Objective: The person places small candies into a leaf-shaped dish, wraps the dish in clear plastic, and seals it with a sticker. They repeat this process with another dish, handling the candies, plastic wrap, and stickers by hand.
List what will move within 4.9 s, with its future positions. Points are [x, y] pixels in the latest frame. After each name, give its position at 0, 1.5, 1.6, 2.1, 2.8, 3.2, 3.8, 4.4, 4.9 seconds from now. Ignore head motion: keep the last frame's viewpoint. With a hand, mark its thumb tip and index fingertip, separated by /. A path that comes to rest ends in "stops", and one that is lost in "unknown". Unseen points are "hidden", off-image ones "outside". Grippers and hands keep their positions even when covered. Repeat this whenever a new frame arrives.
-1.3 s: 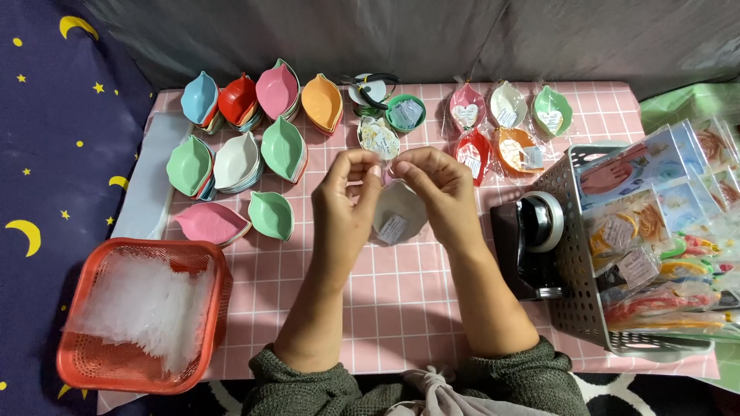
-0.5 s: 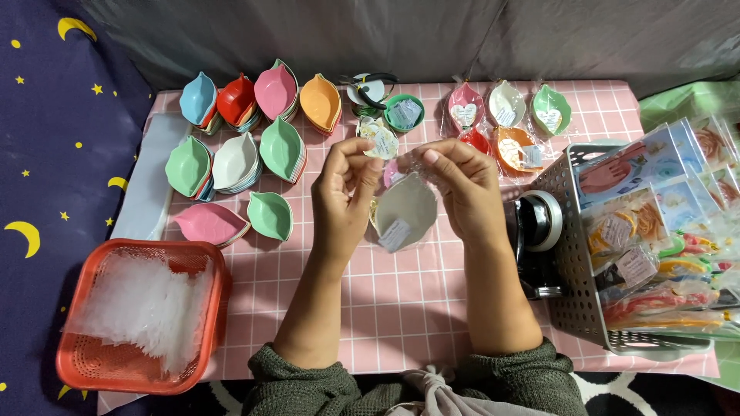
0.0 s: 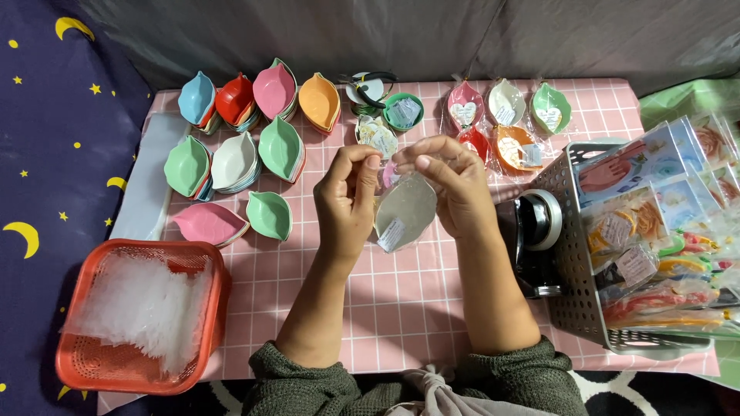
white leaf dish in clear bag: [405, 211] [398, 215] [398, 215] [397, 215] [398, 215] [396, 215] [393, 216] [389, 216] [387, 217]
left hand: [371, 157]/[380, 156] [382, 174]/[377, 165] [381, 174]/[379, 167] [374, 172]/[372, 167] [374, 169]/[375, 164] [381, 176]/[376, 166] [373, 174]/[370, 168] [364, 166]/[364, 170] [369, 175]/[366, 175]
right hand: [416, 157]/[413, 150] [393, 175]/[403, 148] [394, 176]/[404, 149] [390, 173]/[385, 164] [389, 167]/[383, 160] [382, 172]/[376, 163] [386, 170]/[382, 157] [382, 170]/[374, 169] [384, 166]/[378, 168]

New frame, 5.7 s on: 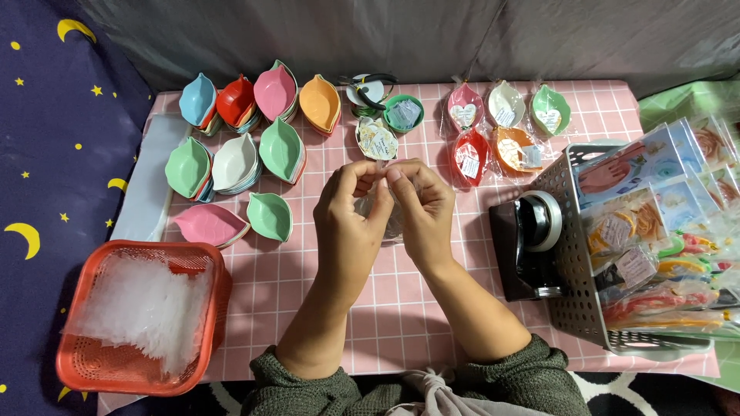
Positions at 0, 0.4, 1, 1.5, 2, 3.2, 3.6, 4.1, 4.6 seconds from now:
left hand: [383, 181]/[379, 172] [382, 181]/[378, 174] [371, 173]/[369, 177] [370, 166]/[372, 172] [385, 180]/[380, 174] [374, 181]/[369, 183] [366, 169]/[370, 178] [379, 181]/[375, 178] [375, 180]/[372, 183]

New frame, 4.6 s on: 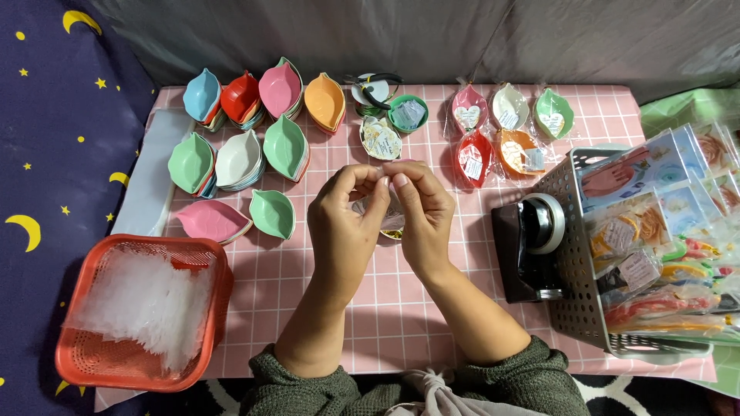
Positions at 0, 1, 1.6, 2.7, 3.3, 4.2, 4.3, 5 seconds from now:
white leaf dish in clear bag: [393, 211] [393, 213] [402, 227] [356, 222] [354, 226] [376, 212] [378, 210] [372, 196]
left hand: [383, 179]/[380, 181] [375, 173]/[389, 173] [401, 185]/[422, 162] [339, 179]/[350, 182] [340, 183]/[354, 187] [394, 174]/[405, 184] [395, 173]/[406, 188] [383, 167]/[394, 165]
right hand: [400, 174]/[383, 167] [385, 174]/[385, 155] [410, 179]/[408, 175] [407, 225]/[407, 222] [403, 231]/[402, 228] [420, 157]/[414, 155] [422, 157]/[415, 157] [424, 171]/[426, 169]

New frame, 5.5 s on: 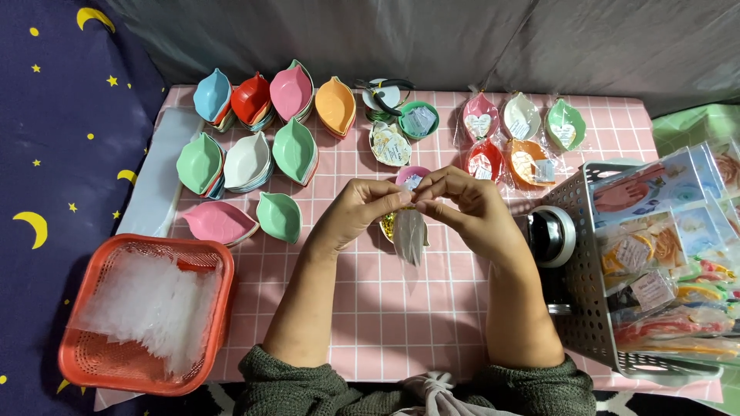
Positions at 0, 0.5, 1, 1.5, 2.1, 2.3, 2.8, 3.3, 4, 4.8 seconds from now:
white leaf dish in clear bag: [408, 235] [409, 239] [397, 229] [409, 234] [406, 232] [404, 232] [397, 233] [401, 222] [470, 230] [463, 235]
gold twist tie: [412, 205] [412, 204] [404, 195] [414, 195] [415, 194] [410, 194] [404, 193] [391, 189] [466, 197] [466, 210]
left hand: [411, 197]/[417, 197] [412, 204]/[419, 196] [400, 195]/[405, 185] [399, 193]/[406, 190] [398, 191]/[406, 191] [396, 190]/[404, 190] [395, 187]/[402, 186] [379, 176]/[392, 173] [355, 184]/[359, 176] [342, 208]/[351, 202]
right hand: [414, 211]/[415, 206] [418, 208]/[415, 204] [407, 202]/[409, 197] [422, 194]/[416, 196] [418, 197]/[419, 192] [415, 200]/[411, 193] [413, 202]/[400, 203] [400, 208]/[416, 159] [480, 222]/[486, 210] [449, 252]/[462, 223]

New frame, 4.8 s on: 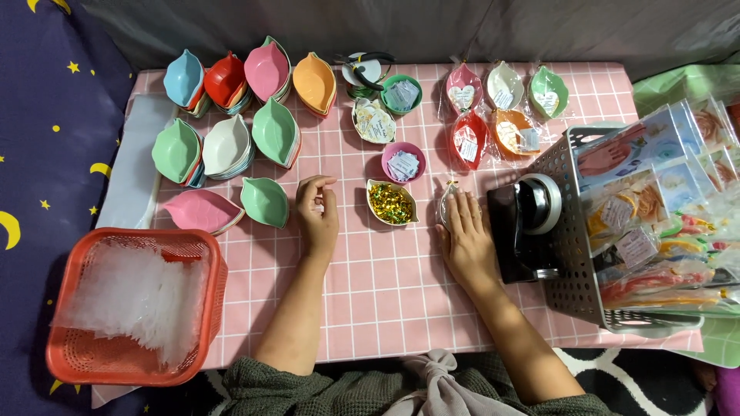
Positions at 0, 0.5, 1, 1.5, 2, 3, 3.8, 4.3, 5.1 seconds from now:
white leaf dish in clear bag: [451, 208] [453, 207] [475, 181] [444, 125] [459, 136] [451, 138] stops
wrapped red leaf dish: [468, 140] [468, 140] [468, 140] [474, 126] [501, 132] [490, 127] stops
wrapped orange leaf dish: [515, 133] [515, 133] [515, 133] [515, 133] [536, 132] stops
stack of clear plastic bags: [135, 297] [135, 297] [135, 297] [135, 297] [135, 297] [135, 297] [135, 297] [135, 297] [91, 294]
left hand: [327, 188]/[335, 182] [327, 190]/[337, 183] [326, 190]/[337, 185] [325, 189]/[335, 183] [326, 189]/[335, 183] [328, 188]/[338, 184] [325, 187]/[336, 180] [280, 287]/[278, 287] [109, 316]/[106, 315]
right hand: [437, 226]/[449, 196] [439, 228]/[449, 198] [467, 202]/[473, 205] [441, 143]/[445, 142] [449, 158]/[453, 157] [457, 140]/[488, 127] [456, 144]/[478, 133] stops

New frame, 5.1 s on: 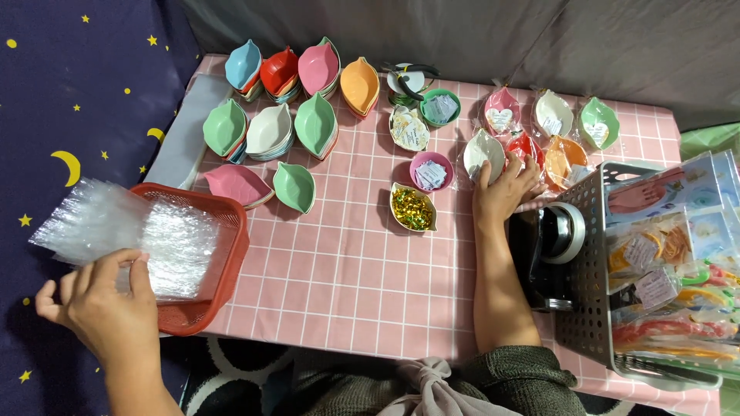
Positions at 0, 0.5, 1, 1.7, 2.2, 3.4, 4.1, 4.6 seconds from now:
stack of clear plastic bags: [129, 237] [143, 237] [167, 247] stops
single clear plastic bag: hidden hidden [226, 265] [375, 259] [375, 259] [374, 257] [392, 211] [423, 128]
green leaf dish: [294, 186] [294, 186] [294, 186] [293, 182] [293, 181] [362, 242] [398, 187] [445, 158]
left hand: [141, 258]/[139, 256] [145, 255]/[157, 257] [192, 285]/[187, 285] [330, 208]/[326, 194] [309, 203]/[309, 202] [351, 240]/[341, 231] [391, 164]/[386, 157] [418, 130]/[423, 126]
right hand: [489, 162]/[509, 154] [490, 162]/[509, 155] [490, 163]/[509, 154] [486, 164]/[508, 155] [486, 164]/[507, 156] [487, 159]/[501, 150] [418, 177]/[434, 171] [481, 126]/[479, 133]

